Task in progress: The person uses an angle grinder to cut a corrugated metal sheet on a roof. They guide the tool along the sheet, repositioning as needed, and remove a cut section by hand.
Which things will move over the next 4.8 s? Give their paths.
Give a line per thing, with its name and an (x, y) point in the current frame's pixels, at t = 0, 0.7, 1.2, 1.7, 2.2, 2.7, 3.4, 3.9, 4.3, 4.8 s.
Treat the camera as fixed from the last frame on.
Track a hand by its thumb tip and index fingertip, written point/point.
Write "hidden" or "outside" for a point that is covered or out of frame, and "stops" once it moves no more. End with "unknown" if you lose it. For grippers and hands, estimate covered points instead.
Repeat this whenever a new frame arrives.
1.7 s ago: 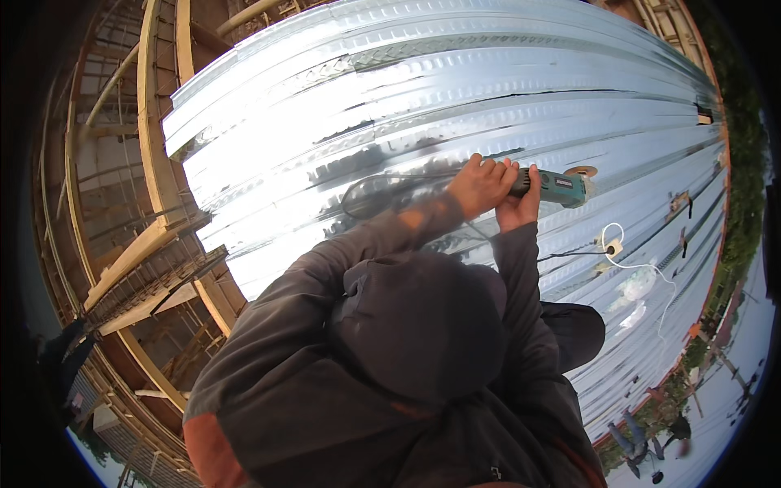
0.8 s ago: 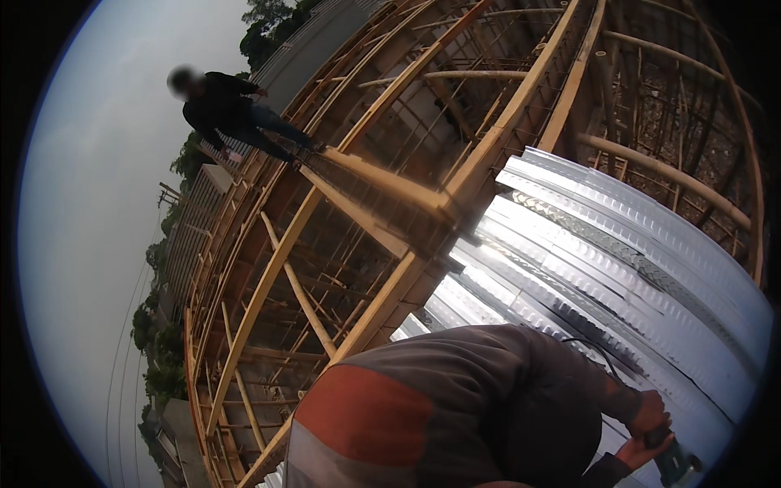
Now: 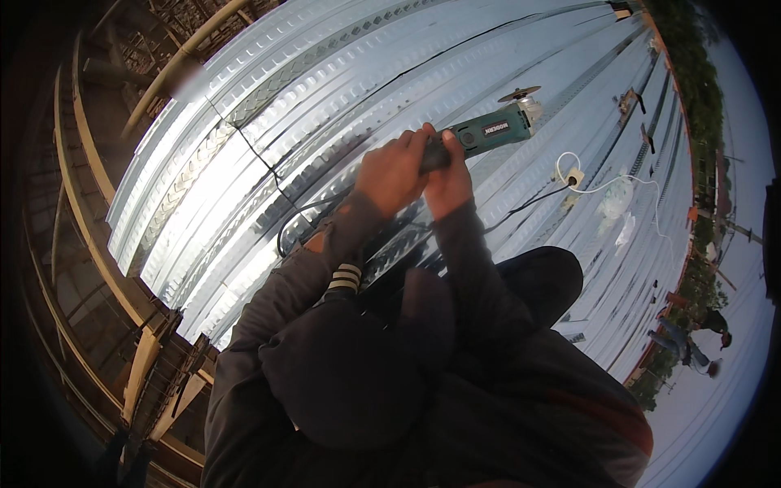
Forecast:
green corded angle grinder: (482, 133) (643, 176) (711, 343) hidden (722, 200) (556, 116) (556, 121) (716, 184) (678, 203) (615, 148)
left hand: (426, 175)/(426, 138) (401, 328)/(348, 290) (469, 484)/(418, 463) unknown
right hand: (450, 137)/(440, 132) (634, 173)/(622, 174) (699, 363)/(690, 365) unknown

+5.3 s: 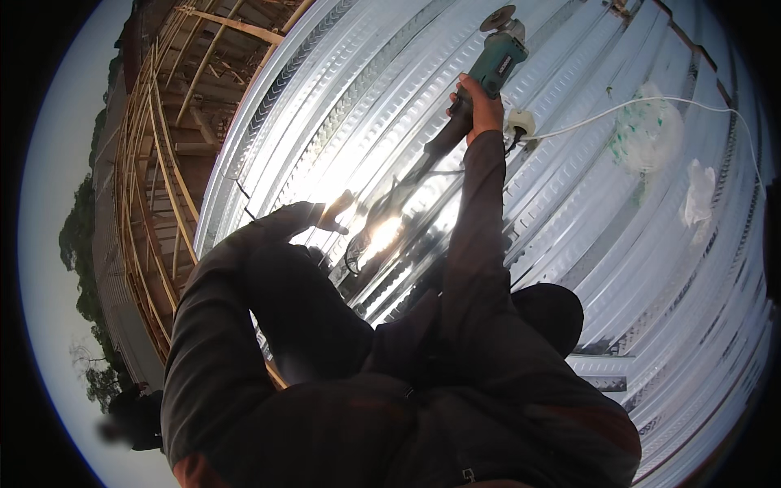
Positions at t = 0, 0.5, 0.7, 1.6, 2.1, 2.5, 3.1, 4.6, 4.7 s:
green corded angle grinder: (489, 73) (446, 77) (415, 84) (397, 90) (398, 87) (396, 85) stops
left hand: (351, 187)/(342, 182) (431, 138)/(416, 124) (398, 130)/(386, 119) (377, 126)/(371, 118) (375, 122)/(370, 115) (372, 121)/(367, 116) (371, 118)/(366, 113) stops
right hand: (463, 78)/(468, 81) (428, 87)/(435, 86) (399, 91)/(405, 94) (378, 99)/(389, 98) (382, 95)/(395, 94) (377, 95)/(391, 95) (373, 92)/(390, 96) stops

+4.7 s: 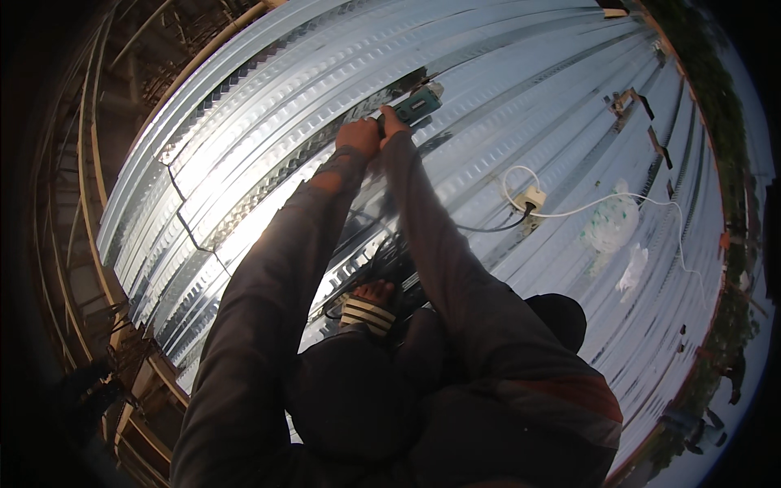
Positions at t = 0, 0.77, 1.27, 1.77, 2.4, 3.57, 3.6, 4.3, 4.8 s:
green corded angle grinder: (411, 109) (407, 113) (406, 114) (399, 117) (391, 123) (376, 136) (375, 137) (366, 139) (362, 144)
left hand: (379, 137)/(371, 131) (373, 141)/(366, 136) (370, 144)/(362, 139) (364, 148)/(356, 141) (352, 155)/(347, 150) (338, 176)/(330, 168) (337, 176)/(329, 169) (328, 176)/(320, 171) (320, 179)/(316, 176)
right hand: (384, 102)/(388, 118) (380, 106)/(387, 122) (376, 109)/(382, 125) (371, 111)/(380, 128) (360, 117)/(370, 129) (345, 130)/(352, 149) (344, 131)/(351, 149) (333, 135)/(345, 156) (331, 140)/(343, 156)

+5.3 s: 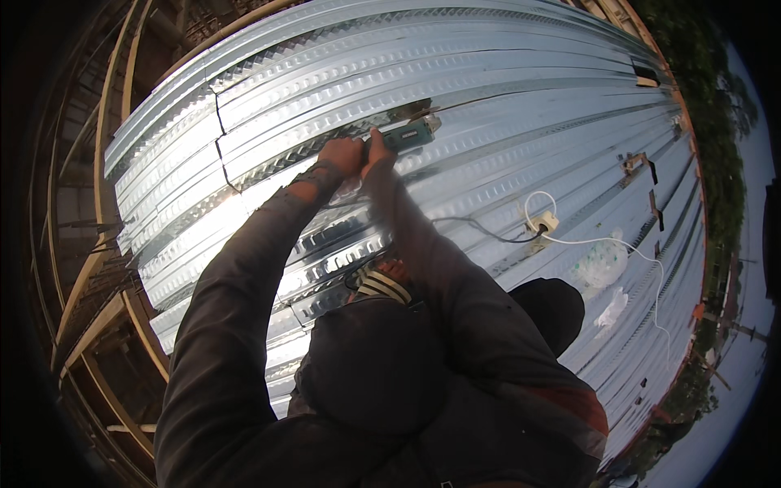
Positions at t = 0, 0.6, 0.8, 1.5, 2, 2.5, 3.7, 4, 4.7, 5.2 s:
green corded angle grinder: (404, 138) (396, 140) (392, 141) (380, 145) (370, 150) (363, 151) (346, 159) (338, 163) (323, 171) (318, 172)
left hand: (360, 159)/(355, 151) (348, 165)/(344, 154) (345, 165)/(342, 154) (332, 172)/(330, 159) (317, 182)/(317, 166) (312, 183)/(312, 168) (295, 194)/(294, 179) (289, 196)/(288, 182) (276, 202)/(272, 191) (272, 206)/(268, 192)
right hand: (376, 125)/(377, 141) (366, 130)/(364, 142) (364, 131)/(361, 144) (350, 137)/(348, 150) (338, 144)/(342, 158) (334, 142)/(333, 161) (315, 153)/(324, 173) (307, 155)/(318, 173) (291, 166)/(309, 178) (285, 167)/(296, 182)

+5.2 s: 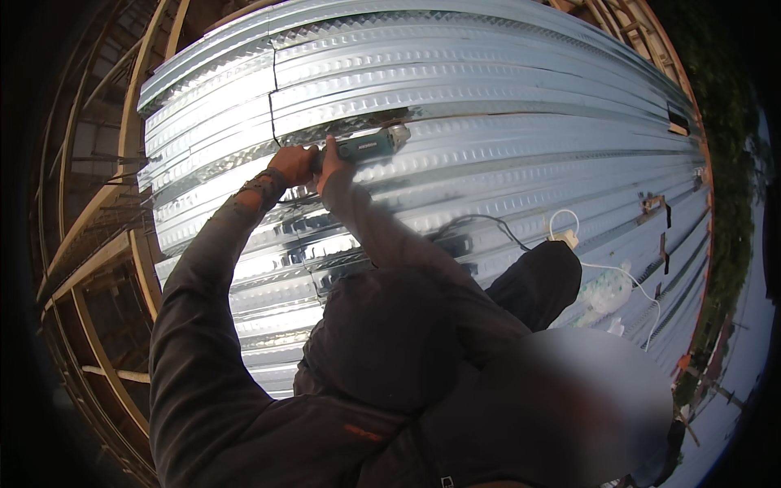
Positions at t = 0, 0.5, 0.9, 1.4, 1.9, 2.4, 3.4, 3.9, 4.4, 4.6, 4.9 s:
green corded angle grinder: (364, 148) (352, 150) (348, 151) (339, 152) (328, 153) (317, 153) (305, 157) (299, 159) (292, 160) stops
left hand: (312, 171)/(309, 157) (304, 173)/(303, 158) (297, 175)/(296, 160) (286, 175)/(287, 160) (276, 179)/(281, 161) (274, 176)/(274, 158) (262, 181)/(261, 166) (251, 178)/(257, 167) (243, 181)/(248, 169) stops
right hand: (334, 135)/(338, 153) (324, 141)/(335, 156) (315, 142)/(326, 158) (299, 150)/(307, 158) (369, 187)/(376, 198) (526, 193)/(522, 197) (532, 227)/(529, 233) stops

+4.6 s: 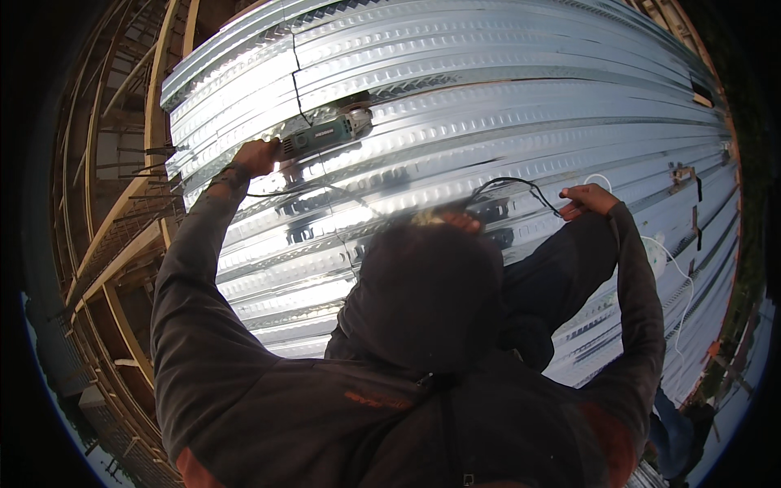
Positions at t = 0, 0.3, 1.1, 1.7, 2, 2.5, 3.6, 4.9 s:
green corded angle grinder: (318, 137) (316, 138) (307, 138) (300, 140) (300, 145) (481, 130) (685, 200) (726, 276)
left hand: (271, 157)/(273, 149) (269, 157)/(271, 149) (258, 160)/(262, 151) (254, 164)/(256, 155) (251, 171)/(253, 157) (430, 173)/(424, 143) (428, 196)/(419, 159) outside
right hand: (564, 190)/(562, 196) (564, 190)/(562, 197) (565, 193)/(564, 198) (567, 195)/(565, 199) (567, 197)/(564, 200) (508, 171)/(506, 170) (675, 202)/(671, 204) (713, 296)/(711, 290)

